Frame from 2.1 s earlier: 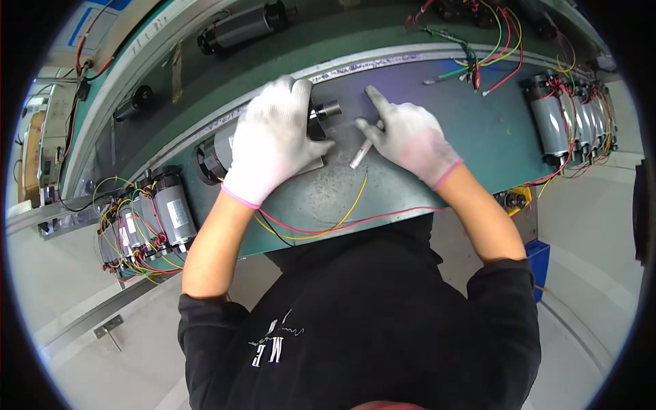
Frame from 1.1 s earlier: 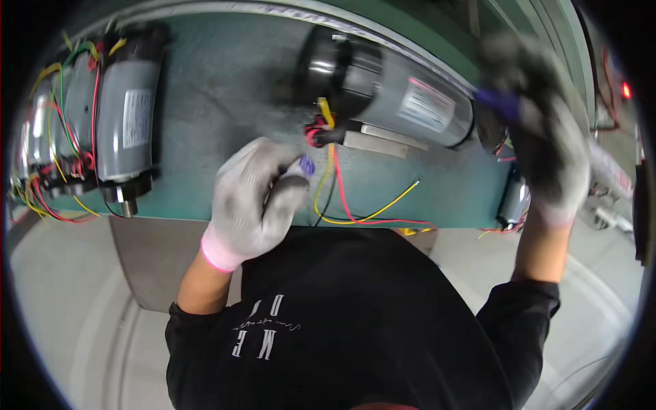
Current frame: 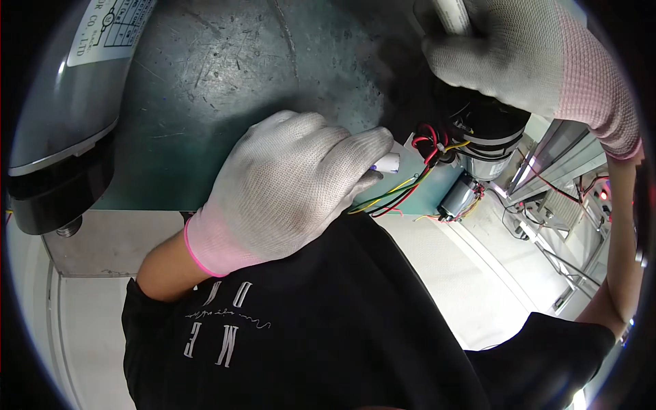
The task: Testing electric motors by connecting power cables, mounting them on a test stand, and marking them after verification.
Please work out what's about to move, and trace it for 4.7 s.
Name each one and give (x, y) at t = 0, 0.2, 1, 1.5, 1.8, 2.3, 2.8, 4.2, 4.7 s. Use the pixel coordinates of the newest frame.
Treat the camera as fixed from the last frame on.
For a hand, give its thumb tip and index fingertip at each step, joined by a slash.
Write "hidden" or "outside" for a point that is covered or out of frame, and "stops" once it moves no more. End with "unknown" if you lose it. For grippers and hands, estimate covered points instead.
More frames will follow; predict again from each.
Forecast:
grey cylindrical motor with wires: (484, 133) (484, 133) (484, 133) (471, 139) (467, 131) (470, 128) (312, 58) outside outside
white marker pen with purple band: (451, 15) (464, 14) (515, 266) (456, 198) (455, 194) (457, 195) (462, 199) (453, 180) (450, 183)
small white marker cap: (385, 163) (386, 163) (468, 245) (432, 158) (431, 153) (432, 155) (443, 162) (435, 151) (434, 149)
left hand: (366, 179)/(379, 139) (359, 181)/(371, 143) (430, 244)/(448, 225) (464, 158)/(503, 135) (459, 157)/(493, 133) (463, 163)/(494, 128) unknown
right hand: (438, 59)/(475, 63) (446, 64)/(474, 69) (443, 253)/(463, 226) (436, 171)/(439, 160) (437, 169)/(440, 157) (441, 171)/(439, 157) (450, 174)/(446, 156) (437, 168)/(434, 152) (431, 166)/(433, 153)

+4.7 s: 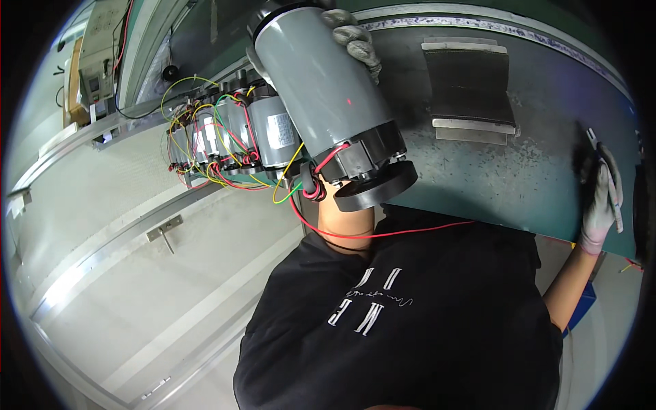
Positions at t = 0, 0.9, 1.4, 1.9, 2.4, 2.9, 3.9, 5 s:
grey cylindrical motor with wires: (325, 94) outside outside outside stops
grey cylindrical motor with wires: hidden hidden hidden (529, 4) (529, 317) (493, 123) (460, 67) (441, 68)
white marker pen with purple band: (610, 179) (562, 140) (517, 121) stops
small white marker cap: (591, 137) (574, 108) (533, 74) stops
left hand: (262, 44)/(317, 9) outside outside outside outside (347, 118)/(360, 80) unknown
right hand: (603, 167)/(603, 147) (585, 149)/(585, 117) unknown

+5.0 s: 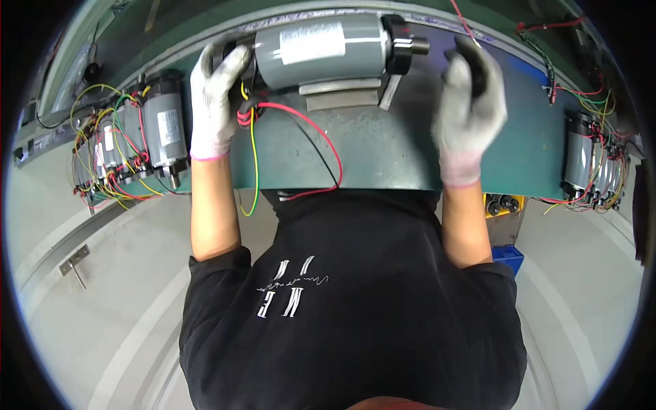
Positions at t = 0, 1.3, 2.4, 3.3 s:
test leads with red and black alligator clips: (552, 93) (519, 70) (480, 129) (465, 116)
left hand: (240, 50)/(242, 37) (456, 139)/(458, 142) (398, 134)/(409, 141) (408, 148)/(397, 144)
right hand: (421, 61)/(435, 38) (529, 91)/(525, 75) (498, 148)/(483, 110) (488, 138)/(482, 118)

